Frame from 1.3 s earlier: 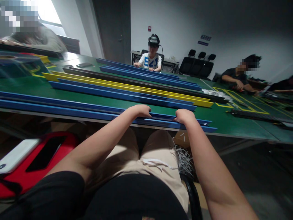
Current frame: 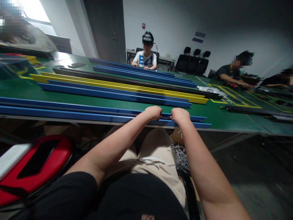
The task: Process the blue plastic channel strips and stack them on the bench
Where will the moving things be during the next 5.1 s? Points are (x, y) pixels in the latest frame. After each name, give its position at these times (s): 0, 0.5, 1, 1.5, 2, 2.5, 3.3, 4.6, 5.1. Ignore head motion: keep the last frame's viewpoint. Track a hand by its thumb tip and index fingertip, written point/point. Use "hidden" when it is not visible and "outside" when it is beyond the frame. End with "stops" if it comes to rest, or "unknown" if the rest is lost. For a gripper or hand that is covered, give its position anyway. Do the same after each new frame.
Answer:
long blue plastic channel strip: (104, 115) (102, 115) (84, 112) (80, 112) (80, 112) (81, 112) (91, 113) (83, 113) (68, 111)
left hand: (162, 118)/(160, 116) (158, 117)/(156, 115) (137, 115)/(135, 114) (137, 115)/(136, 113) (137, 115)/(136, 113) (137, 115)/(137, 112) (152, 118)/(150, 115) (146, 117)/(144, 115) (139, 116)/(138, 114)
right hand: (170, 118)/(173, 116) (167, 117)/(170, 116) (146, 115)/(149, 114) (162, 115)/(164, 113) (163, 119)/(169, 117) (165, 118)/(169, 116) (165, 118)/(168, 116) (153, 116)/(155, 116) (144, 115)/(149, 114)

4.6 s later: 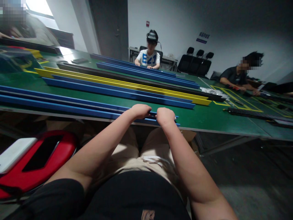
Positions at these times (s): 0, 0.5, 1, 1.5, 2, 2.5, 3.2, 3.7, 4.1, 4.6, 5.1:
long blue plastic channel strip: (89, 110) (75, 107) (79, 108) (79, 108) (79, 108) (80, 108) (81, 109) (83, 109) (89, 109) (93, 109) (96, 109)
thin white tape backing strip: hidden hidden (164, 116) (169, 117) (174, 118) (173, 117) hidden hidden hidden hidden hidden
left hand: (150, 116)/(148, 114) (144, 115)/(142, 113) (143, 115)/(142, 112) (144, 115)/(142, 112) (144, 115)/(142, 112) (144, 115)/(142, 112) (144, 115)/(142, 112) (144, 115)/(143, 112) (145, 115)/(143, 112) (157, 117)/(154, 115) (169, 120)/(166, 117)
right hand: (157, 116)/(159, 115) (149, 114)/(153, 113) (167, 116)/(168, 116) (168, 119)/(169, 117) (171, 119)/(171, 116) (170, 119)/(171, 117) (172, 118)/(172, 118) (173, 114)/(173, 109) (174, 114)/(173, 112) stops

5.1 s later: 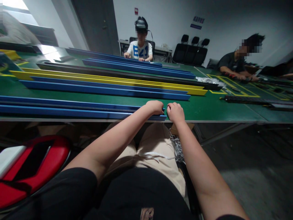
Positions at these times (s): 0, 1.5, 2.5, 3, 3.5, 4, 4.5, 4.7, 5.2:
long blue plastic channel strip: (82, 110) (64, 110) (65, 110) (60, 110) (66, 109) (81, 110) (93, 109) (99, 108) (120, 111)
thin white tape backing strip: hidden (167, 104) (161, 101) stops
left hand: (164, 114)/(161, 111) (148, 119)/(143, 108) (148, 119)/(143, 108) (147, 119)/(143, 109) (135, 118)/(133, 106) (153, 117)/(146, 109) (131, 114)/(129, 104) (136, 114)/(131, 105) (153, 117)/(151, 105)
right hand: (169, 107)/(168, 107) (172, 108)/(171, 107) (155, 104)/(154, 106) (148, 108)/(152, 110) (167, 108)/(168, 111) (156, 105)/(157, 109) (174, 104)/(174, 108) (175, 104)/(176, 109) (163, 103)/(164, 108)

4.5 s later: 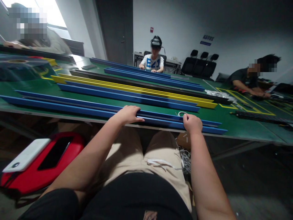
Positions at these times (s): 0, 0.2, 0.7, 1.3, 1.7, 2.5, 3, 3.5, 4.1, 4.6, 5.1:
long blue plastic channel strip: (112, 112) (117, 113) (135, 117) (156, 118) (169, 121) (187, 124) (209, 126) (214, 125) stops
left hand: (145, 121)/(142, 111) (148, 121)/(144, 112) (164, 125)/(163, 114) (151, 121)/(147, 112) (162, 124)/(160, 114) (156, 122)/(152, 112) (152, 121)/(149, 112) (161, 122)/(159, 113) (155, 122)/(154, 113) (155, 121)/(153, 117) (155, 121)/(153, 117)
right hand: (185, 115)/(184, 119) (186, 115)/(186, 119) (174, 113)/(174, 118) (179, 111)/(178, 117) (177, 112)/(176, 118) (163, 111)/(164, 116) (189, 114)/(188, 118) (177, 113)/(176, 118) (181, 116)/(179, 115) (178, 118)/(176, 115) (178, 119)/(176, 115)

